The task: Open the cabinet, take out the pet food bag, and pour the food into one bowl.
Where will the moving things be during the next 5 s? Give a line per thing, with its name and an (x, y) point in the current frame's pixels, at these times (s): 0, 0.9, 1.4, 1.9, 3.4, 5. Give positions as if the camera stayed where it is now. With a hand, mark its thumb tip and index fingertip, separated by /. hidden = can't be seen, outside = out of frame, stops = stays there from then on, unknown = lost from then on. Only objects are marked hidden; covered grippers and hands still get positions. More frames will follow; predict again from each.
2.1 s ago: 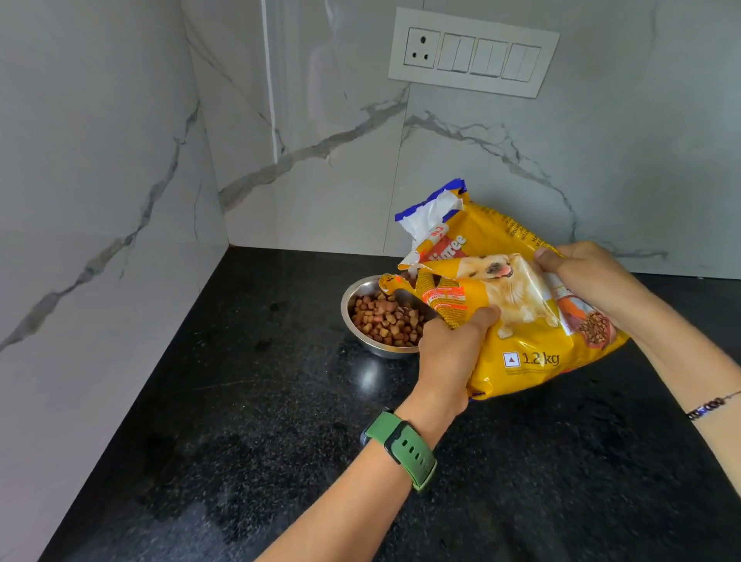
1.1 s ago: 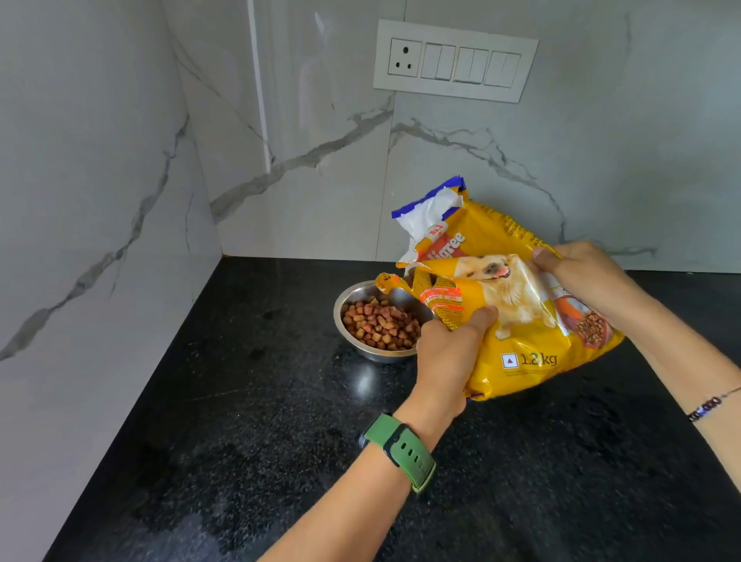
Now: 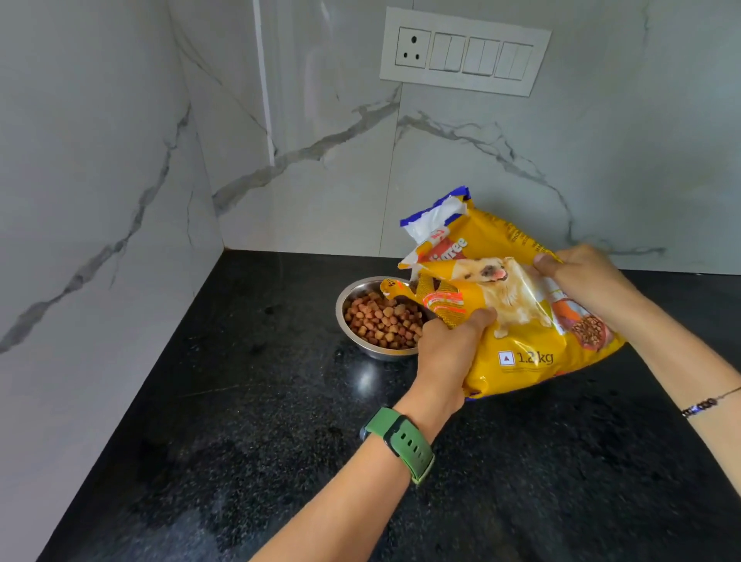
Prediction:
yellow pet food bag: (506, 302) (508, 302) (516, 309) (503, 310) (478, 384) (474, 404)
left hand: (498, 312)/(485, 308) (494, 310)/(481, 308) (487, 304)/(475, 314) (466, 282)/(453, 337) (439, 337)/(439, 338) (447, 443)/(435, 354)
right hand: (532, 254)/(543, 286) (537, 250)/(541, 283) (547, 312)/(539, 304) (538, 324)/(517, 308) (513, 351)/(521, 280) (504, 429)/(484, 364)

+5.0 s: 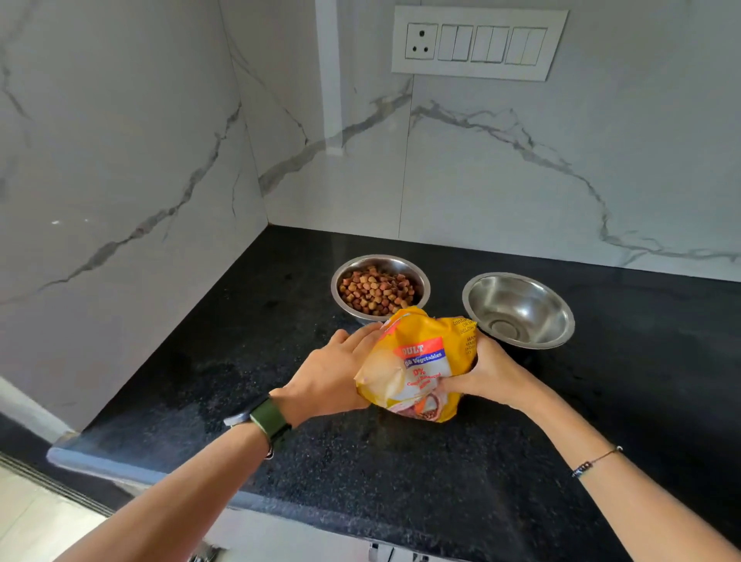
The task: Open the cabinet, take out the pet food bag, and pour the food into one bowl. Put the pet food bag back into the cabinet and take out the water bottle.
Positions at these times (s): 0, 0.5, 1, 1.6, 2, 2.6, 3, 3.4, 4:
yellow pet food bag: (417, 366) outside hidden outside outside outside outside hidden hidden
left hand: (384, 393)/(390, 319) (327, 67)/outside unknown
right hand: (432, 389)/(428, 332) (425, 19)/outside unknown

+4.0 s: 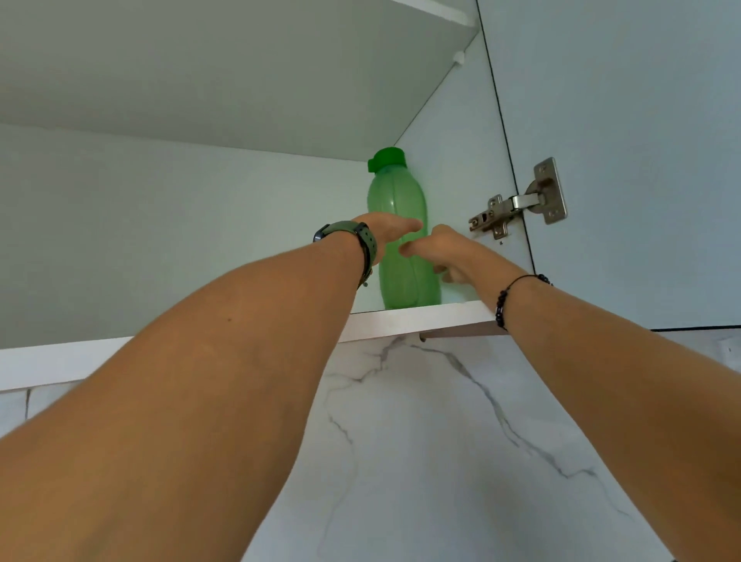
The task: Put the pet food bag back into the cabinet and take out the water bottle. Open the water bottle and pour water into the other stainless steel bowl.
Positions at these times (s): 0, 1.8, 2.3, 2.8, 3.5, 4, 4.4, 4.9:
green plastic water bottle: (402, 238) outside outside hidden hidden hidden hidden hidden
green bottle cap: (388, 160) (454, 515) hidden hidden hidden hidden hidden hidden
right hand: (401, 250)/(427, 237) outside unknown

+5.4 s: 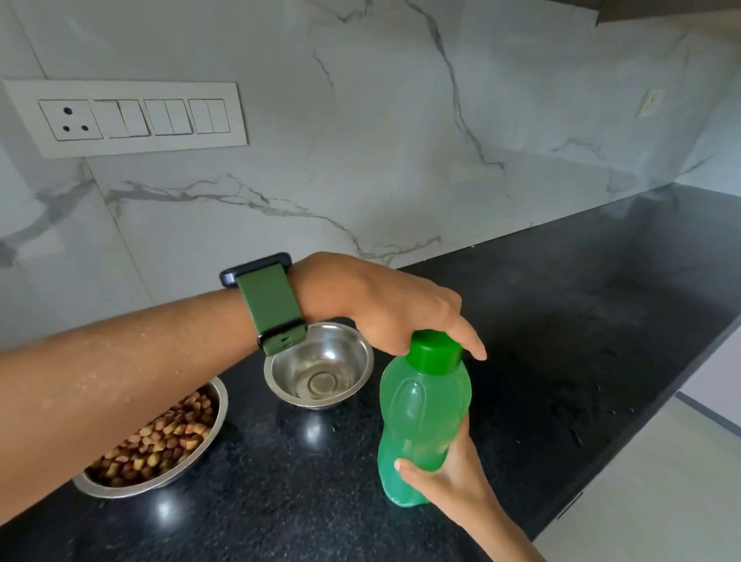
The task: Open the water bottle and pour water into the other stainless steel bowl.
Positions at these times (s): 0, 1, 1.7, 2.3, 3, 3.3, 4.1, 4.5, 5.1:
green plastic water bottle: (421, 422) (421, 421) (421, 419) (421, 418) (422, 415) (422, 414) (421, 414) (414, 408) (417, 395)
green bottle cap: (434, 350) (433, 343) (442, 339) (434, 337) (439, 289) (383, 284) (323, 489) stops
left hand: (428, 361)/(474, 325) (505, 306)/(443, 289) (454, 376)/(503, 313) (462, 365)/(481, 306) (473, 296)/(448, 280) (398, 312)/(384, 270) (340, 490)/(318, 461) (277, 384)/(268, 399) (290, 392)/(286, 386)
right hand: (395, 468)/(423, 398) (396, 467)/(424, 395) (397, 466)/(426, 390) (393, 468)/(423, 393) (393, 469)/(422, 395) (394, 471)/(421, 396) (388, 460)/(429, 384) (388, 443)/(425, 372) (394, 415)/(411, 345)

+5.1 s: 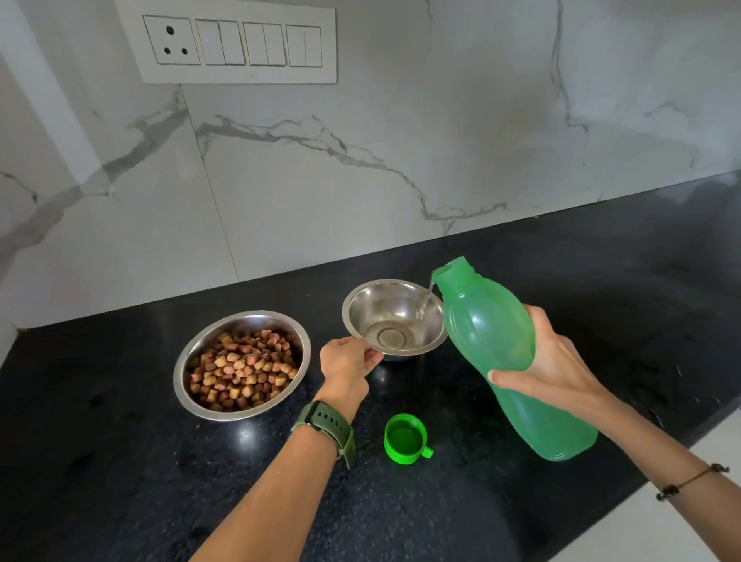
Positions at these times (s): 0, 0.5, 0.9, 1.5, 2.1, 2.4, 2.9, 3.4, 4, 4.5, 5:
green plastic water bottle: (512, 359) (510, 347) (516, 350) (522, 352) (527, 349) (533, 350) (535, 351) (537, 350) (550, 346) stops
right hand: (487, 376)/(506, 309) (491, 365)/(499, 302) (496, 366)/(499, 304) (503, 369)/(502, 304) (509, 367)/(504, 302) (514, 368)/(507, 304) (516, 368)/(509, 304) (521, 368)/(511, 303) (532, 361)/(519, 293) stops

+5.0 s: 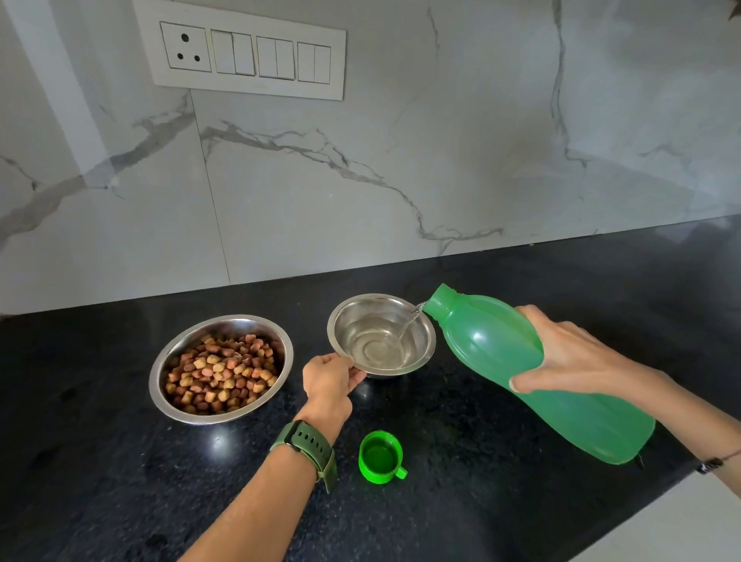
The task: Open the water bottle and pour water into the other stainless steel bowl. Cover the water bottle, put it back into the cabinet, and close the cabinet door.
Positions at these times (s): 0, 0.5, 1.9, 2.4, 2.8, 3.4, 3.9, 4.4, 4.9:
green plastic water bottle: (534, 372) (535, 378) (533, 385) (537, 388) (539, 387) (502, 369) (502, 385) (507, 396) (514, 393)
green bottle cap: (380, 457) (380, 457) (380, 457) (380, 457) (380, 457) (380, 457) (392, 454) (498, 280) (588, 305)
left hand: (350, 360)/(346, 356) (349, 360)/(346, 356) (349, 360)/(345, 356) (349, 359)/(345, 356) (348, 359)/(345, 357) (388, 405)/(373, 396) (378, 474)/(402, 426) (526, 298)/(505, 250) (623, 317)/(618, 255)
right hand: (514, 390)/(505, 319) (514, 398)/(504, 329) (513, 401)/(502, 332) (514, 404)/(506, 333) (515, 401)/(507, 330) (476, 383)/(515, 320) (466, 408)/(523, 358) (471, 422)/(532, 374) (473, 421)/(526, 380)

